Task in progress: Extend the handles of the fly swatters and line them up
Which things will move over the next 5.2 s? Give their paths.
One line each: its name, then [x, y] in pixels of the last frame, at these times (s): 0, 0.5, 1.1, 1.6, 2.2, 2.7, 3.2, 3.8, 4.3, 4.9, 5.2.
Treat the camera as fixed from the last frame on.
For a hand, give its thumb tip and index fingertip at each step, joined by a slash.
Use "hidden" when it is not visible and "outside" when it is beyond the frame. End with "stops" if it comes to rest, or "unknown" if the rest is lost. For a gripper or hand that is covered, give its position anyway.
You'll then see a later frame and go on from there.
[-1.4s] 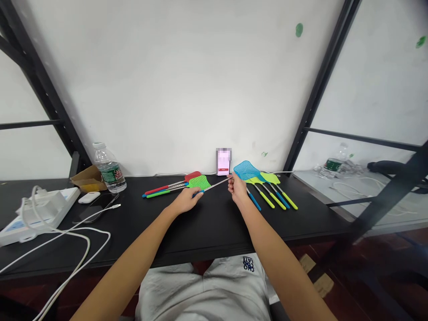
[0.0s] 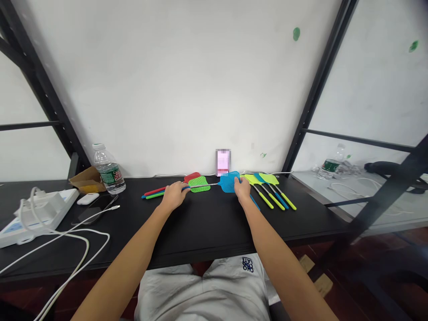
blue fly swatter: [225, 183] [222, 183] [219, 184] [218, 184] [213, 168] [193, 159] [210, 149] [282, 171] [277, 180] stops
left hand: [189, 188]/[190, 187] [192, 188]/[192, 188] [195, 190]/[196, 189] [197, 190]/[196, 191] [201, 186]/[200, 191] [199, 181]/[203, 186] [199, 187]/[199, 188] [179, 192]/[175, 189] [180, 192]/[175, 189] [177, 193]/[175, 189] [174, 195]/[176, 193]
right hand: [236, 178]/[237, 182] [233, 177]/[233, 182] [229, 178]/[230, 182] [228, 179]/[229, 181] [214, 180]/[214, 184] [196, 200]/[200, 202] [218, 187]/[219, 193] [292, 193]/[296, 199] [291, 195]/[297, 201] [292, 197]/[298, 203] [305, 188]/[305, 194]

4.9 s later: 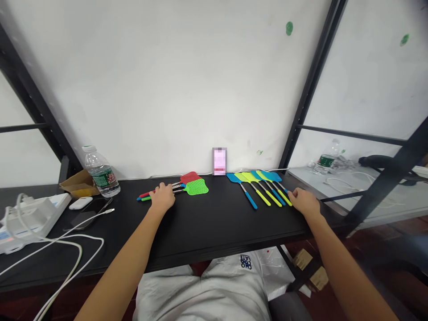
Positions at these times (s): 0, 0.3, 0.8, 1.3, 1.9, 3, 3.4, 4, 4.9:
green fly swatter head: [197, 187] [197, 188] [209, 174] [227, 171] [228, 171] [240, 166] [237, 163] [251, 168] [266, 169]
green swatter handle grip: [146, 199] [147, 200] hidden hidden hidden [205, 192] [208, 189] [218, 194] [206, 195]
telescopic metal swatter rod: [180, 191] [180, 192] [192, 183] [210, 185] [211, 185] [217, 183] [221, 178] [233, 183] [233, 184]
left hand: [173, 193]/[171, 190] [169, 196]/[172, 194] [187, 189]/[188, 190] [205, 192]/[205, 192] [206, 192]/[204, 198] [205, 194]/[201, 200] [207, 193]/[202, 201] [217, 200]/[213, 203] [208, 198]/[202, 204]
right hand: [288, 193]/[294, 199] [301, 184]/[301, 190] [212, 181]/[214, 189] [214, 174]/[211, 183] [216, 173]/[214, 181] [218, 173]/[218, 181] [216, 174]/[214, 183] [235, 171]/[235, 181] [249, 169]/[250, 179]

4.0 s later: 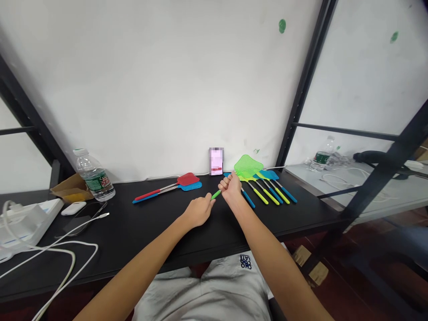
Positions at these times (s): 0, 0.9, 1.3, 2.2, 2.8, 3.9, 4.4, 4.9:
green fly swatter head: [247, 167] [263, 167] [244, 163] [215, 169] [210, 178] [232, 174] [215, 185] [213, 187]
green swatter handle grip: [215, 194] [201, 196] [186, 193] [177, 199] stops
telescopic metal swatter rod: [229, 183] [231, 184] [219, 191] [201, 190] [185, 218] [184, 220] stops
left hand: [215, 201]/[211, 204] [205, 199]/[199, 205] [187, 195]/[183, 196] [204, 195]/[199, 201] [203, 193]/[202, 200] [202, 193]/[199, 201] [202, 194]/[200, 198] [207, 196]/[204, 203]
right hand: [232, 170]/[233, 181] [246, 168]/[247, 178] [232, 169]/[229, 179] [217, 173]/[216, 181] [205, 185]/[206, 192] [224, 175]/[224, 181] [213, 187]/[218, 192] [199, 190]/[205, 198]

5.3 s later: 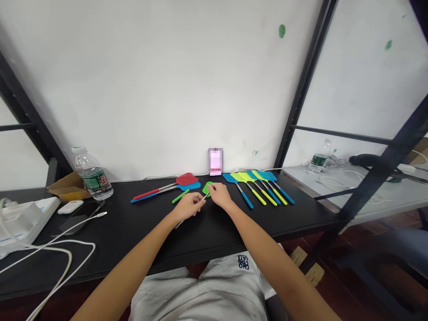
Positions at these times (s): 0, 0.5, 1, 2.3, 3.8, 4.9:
telescopic metal swatter rod: [191, 210] [202, 201] [202, 202] [188, 206] [203, 184] [206, 189]
left hand: [207, 200]/[203, 204] [201, 203]/[201, 204] [202, 204]/[200, 204] [180, 191]/[177, 194] [177, 191]/[178, 190] [185, 193]/[187, 193]
right hand: [209, 185]/[212, 194] [207, 195]/[213, 199] [206, 204]/[209, 200] [205, 205]/[208, 199] [220, 179]/[219, 186] [217, 184]/[219, 192]

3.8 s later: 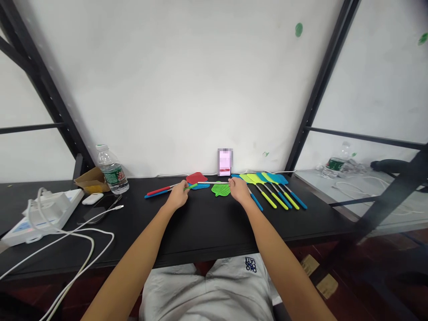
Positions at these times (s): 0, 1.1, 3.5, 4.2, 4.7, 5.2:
green swatter handle grip: [192, 185] [195, 190] [200, 189] [199, 187] [198, 187] [205, 192]
telescopic metal swatter rod: [213, 183] [216, 188] [219, 188] [217, 188] [216, 187] [216, 192]
left hand: [188, 189]/[189, 188] [196, 191]/[198, 191] unknown
right hand: [230, 179]/[229, 186] [226, 184]/[228, 192] [223, 185]/[224, 193] [223, 184]/[224, 192] [223, 183]/[224, 192] [220, 186]/[223, 194]

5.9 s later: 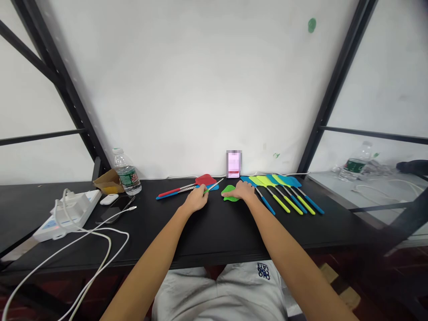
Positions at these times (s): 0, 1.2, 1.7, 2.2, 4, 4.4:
green fly swatter head: [230, 193] [241, 182] [241, 182] [239, 186] [236, 181] [238, 167]
telescopic metal swatter rod: [219, 181] [220, 188] [220, 188] [221, 191] [220, 189] [222, 187]
right hand: [224, 195]/[239, 185] [241, 175]/[243, 180] [241, 176]/[242, 180] [237, 180]/[239, 180] [241, 172]/[242, 177] [225, 178]/[223, 185]

